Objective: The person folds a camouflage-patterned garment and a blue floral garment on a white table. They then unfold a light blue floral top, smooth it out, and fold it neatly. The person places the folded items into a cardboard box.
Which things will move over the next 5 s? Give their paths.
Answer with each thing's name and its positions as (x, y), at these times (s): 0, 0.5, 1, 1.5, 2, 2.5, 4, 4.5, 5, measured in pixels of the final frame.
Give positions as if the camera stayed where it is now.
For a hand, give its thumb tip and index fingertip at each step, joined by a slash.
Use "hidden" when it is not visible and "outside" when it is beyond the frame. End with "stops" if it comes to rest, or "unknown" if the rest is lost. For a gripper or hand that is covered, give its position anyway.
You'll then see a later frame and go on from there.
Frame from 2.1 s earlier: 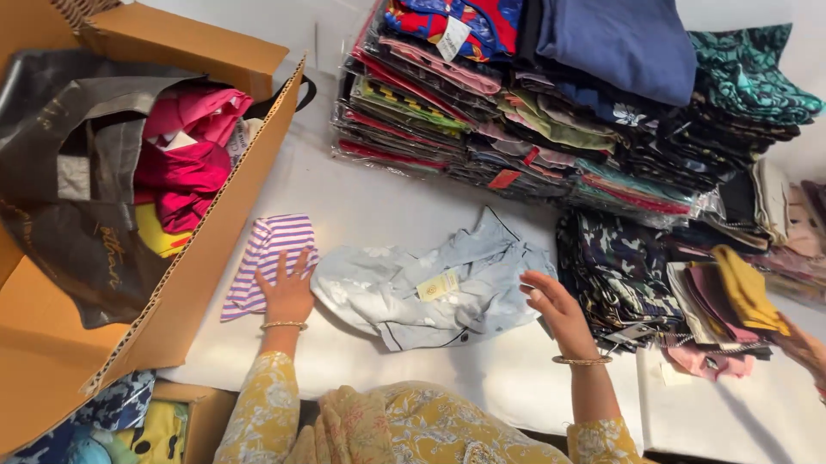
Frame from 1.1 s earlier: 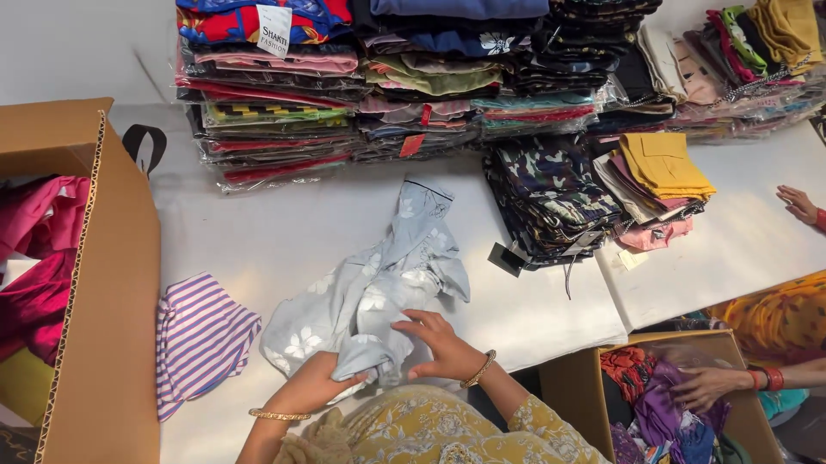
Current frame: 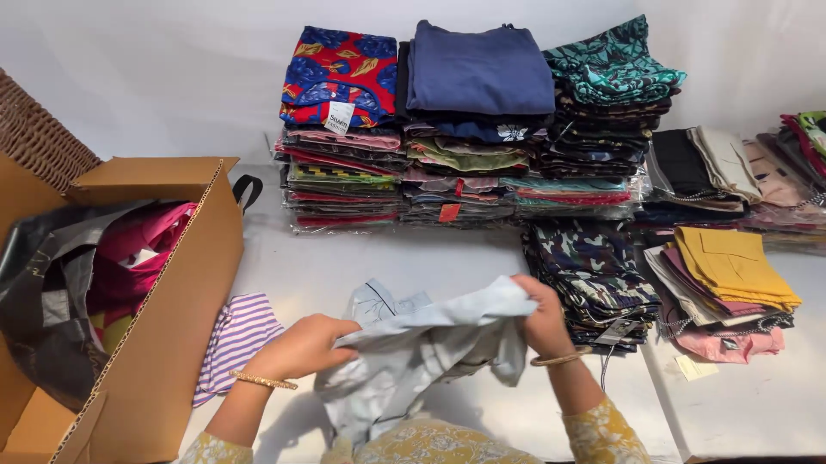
light blue floral top: (413, 345) (455, 278) (447, 253) (344, 269) (369, 341) (402, 234) (403, 328) (400, 331) (411, 321)
left hand: (354, 356)/(360, 335) (264, 234)/(271, 214) (240, 167)/(276, 158) (137, 374)/(130, 348) (207, 303)/(222, 297) (183, 322)/(198, 301) (273, 419)/(264, 421) (260, 446)/(255, 447) (300, 272)/(293, 266)
right hand: (502, 303)/(497, 298) (623, 285)/(631, 275) (596, 243)/(587, 223) (575, 300)/(577, 294) (524, 306)/(519, 299) (597, 267)/(599, 257) (510, 390)/(496, 368) (539, 441)/(529, 425) (494, 273)/(497, 257)

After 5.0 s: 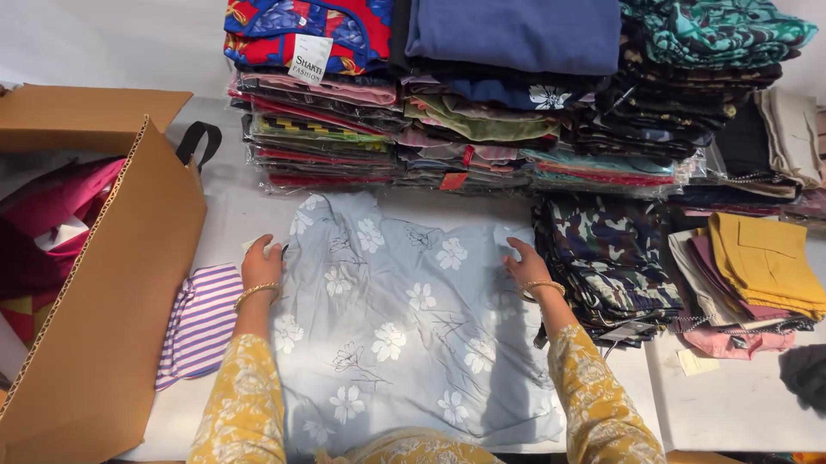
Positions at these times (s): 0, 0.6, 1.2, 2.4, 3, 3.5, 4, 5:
light blue floral top: (407, 316) (410, 293) (394, 297) (395, 310) (402, 312) (407, 315) (405, 296) (407, 288)
left hand: (277, 248)/(269, 238) (282, 192)/(283, 189) (337, 329)/(328, 300) (258, 462)/(243, 456) (282, 437)/(268, 432) outside (260, 325)/(268, 319) (264, 320)/(264, 306)
right hand: (505, 260)/(509, 241) (541, 208)/(544, 203) (449, 326)/(453, 296) (565, 427)/(562, 414) (550, 436)/(545, 427) (552, 436)/(545, 425) (545, 336)/(548, 330) (544, 353)/(555, 340)

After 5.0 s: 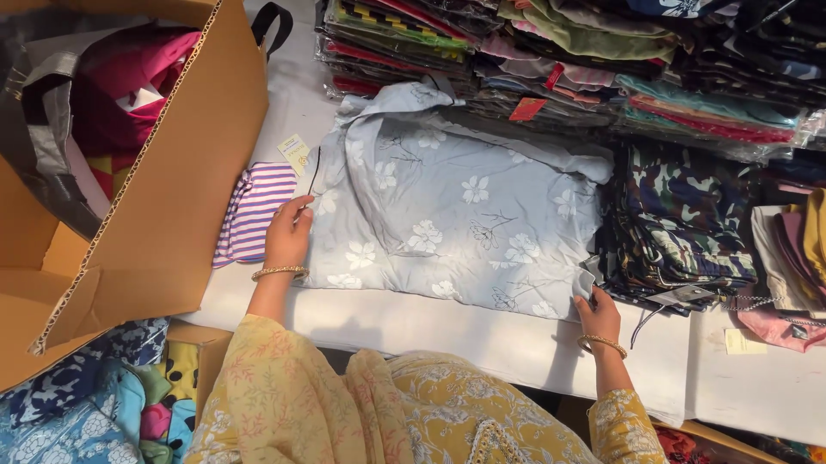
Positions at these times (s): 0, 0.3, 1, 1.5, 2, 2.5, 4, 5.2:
light blue floral top: (452, 209) (448, 212) (446, 210) (439, 208) (430, 227) (434, 238) (401, 226) (415, 233)
left hand: (310, 214)/(311, 201) (309, 261)/(301, 255) (297, 257)/(297, 256) (289, 252)/(282, 253) (300, 263)/(284, 260) (298, 265)/(292, 264) (333, 293)/(322, 273) (382, 288)/(378, 258)
right hand: (576, 297)/(589, 287) (571, 299)/(587, 289) (579, 303)/(593, 298) (590, 296)/(591, 305) (576, 309)/(575, 322) (579, 324)/(589, 316) (420, 200)/(415, 170) (538, 275)/(530, 268)

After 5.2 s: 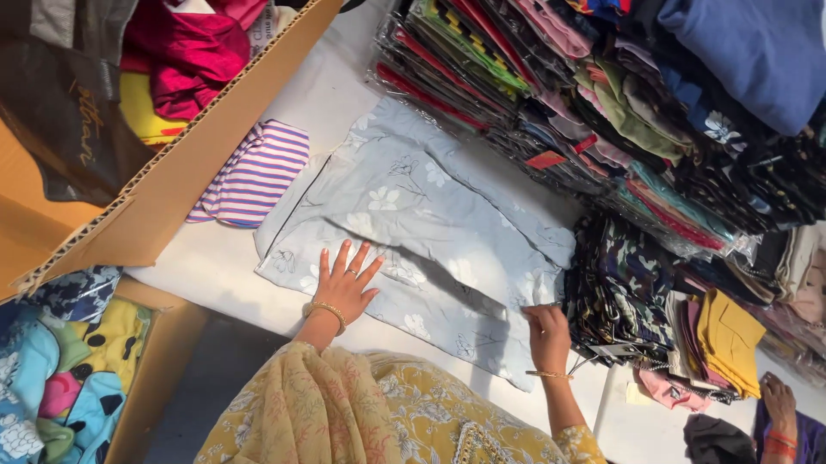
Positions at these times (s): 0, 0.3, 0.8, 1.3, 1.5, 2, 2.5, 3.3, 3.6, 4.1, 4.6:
light blue floral top: (426, 245) (425, 235) (444, 239) (446, 243) (443, 246) (447, 248) (446, 242) (434, 255) (449, 254) (434, 248) (449, 248)
left hand: (376, 290)/(380, 259) (376, 292)/(368, 268) (335, 249)/(295, 231) (332, 264)/(324, 239) (333, 271)/(320, 243) (366, 299)/(367, 267) (294, 253)/(294, 244) (388, 292)/(399, 260) (392, 234)/(390, 219) (407, 124)/(388, 106) (404, 117)/(399, 109)
right hand: (532, 314)/(528, 307) (523, 332)/(524, 322) (526, 348)/(528, 341) (538, 338)/(539, 329) (527, 342)/(533, 329) (466, 324)/(477, 299) (466, 323)/(477, 297) (496, 320)/(512, 298) (527, 297)/(539, 283) (561, 245)/(559, 239) (580, 247)/(579, 243)

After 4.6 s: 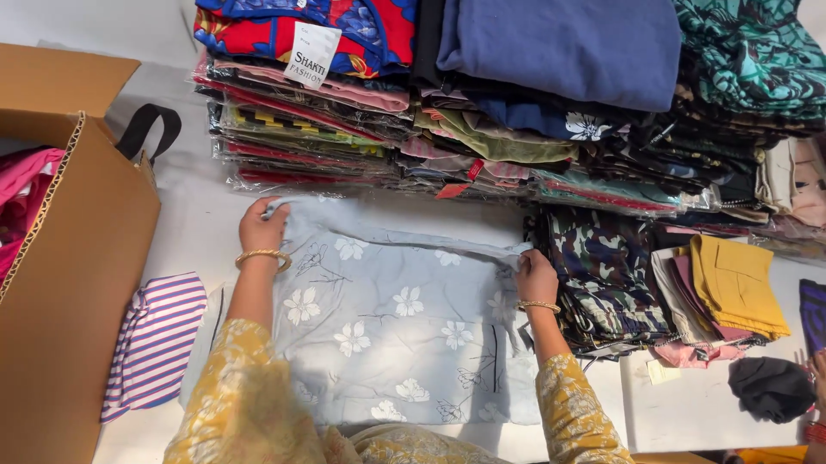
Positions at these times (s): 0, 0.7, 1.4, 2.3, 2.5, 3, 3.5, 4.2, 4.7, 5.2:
light blue floral top: (387, 322) (373, 363) (388, 359) (368, 334) (362, 342) (368, 339) (369, 342) (372, 338) stops
left hand: (286, 211)/(280, 203) (235, 392)/(242, 376) (224, 360)/(229, 337) (211, 275)/(212, 254) (183, 317)/(192, 305) (201, 384)/(183, 381) (189, 393)/(180, 391) (221, 379)/(212, 375) (230, 385)/(222, 370) (219, 382)/(219, 373)
right hand: (526, 261)/(524, 257) (520, 380)/(518, 374) (516, 380)/(514, 369) (468, 339)/(476, 306) (469, 341)/(478, 308) (470, 340)/(479, 306) (470, 339)/(479, 306) (472, 337)/(481, 303) (427, 388)/(422, 377) (397, 371)/(398, 345)

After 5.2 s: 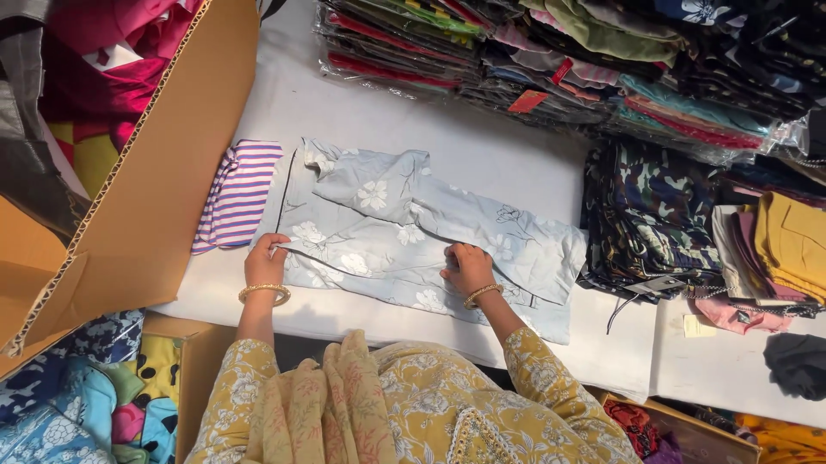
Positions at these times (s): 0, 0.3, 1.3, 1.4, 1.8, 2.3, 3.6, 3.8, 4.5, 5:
light blue floral top: (423, 235) (423, 241) (419, 238) (421, 237) (417, 243) (414, 244) (412, 236) (405, 234) (418, 238) (421, 242)
left hand: (284, 248)/(286, 240) (290, 248)/(289, 242) (267, 230)/(273, 231) (261, 251)/(264, 247) (267, 262)/(262, 266) (348, 286)/(356, 274) (383, 294)/(382, 258) (381, 291)/(377, 257) (355, 281)/(340, 251) (354, 254)/(348, 233)
right hand: (443, 274)/(448, 250) (461, 252)/(468, 248) (440, 267)/(444, 257) (440, 268)/(443, 257) (438, 271)/(442, 263) (451, 270)/(451, 265) (412, 252)/(411, 236) (421, 249)/(420, 241) (481, 310)/(479, 288) (526, 303)/(533, 286)

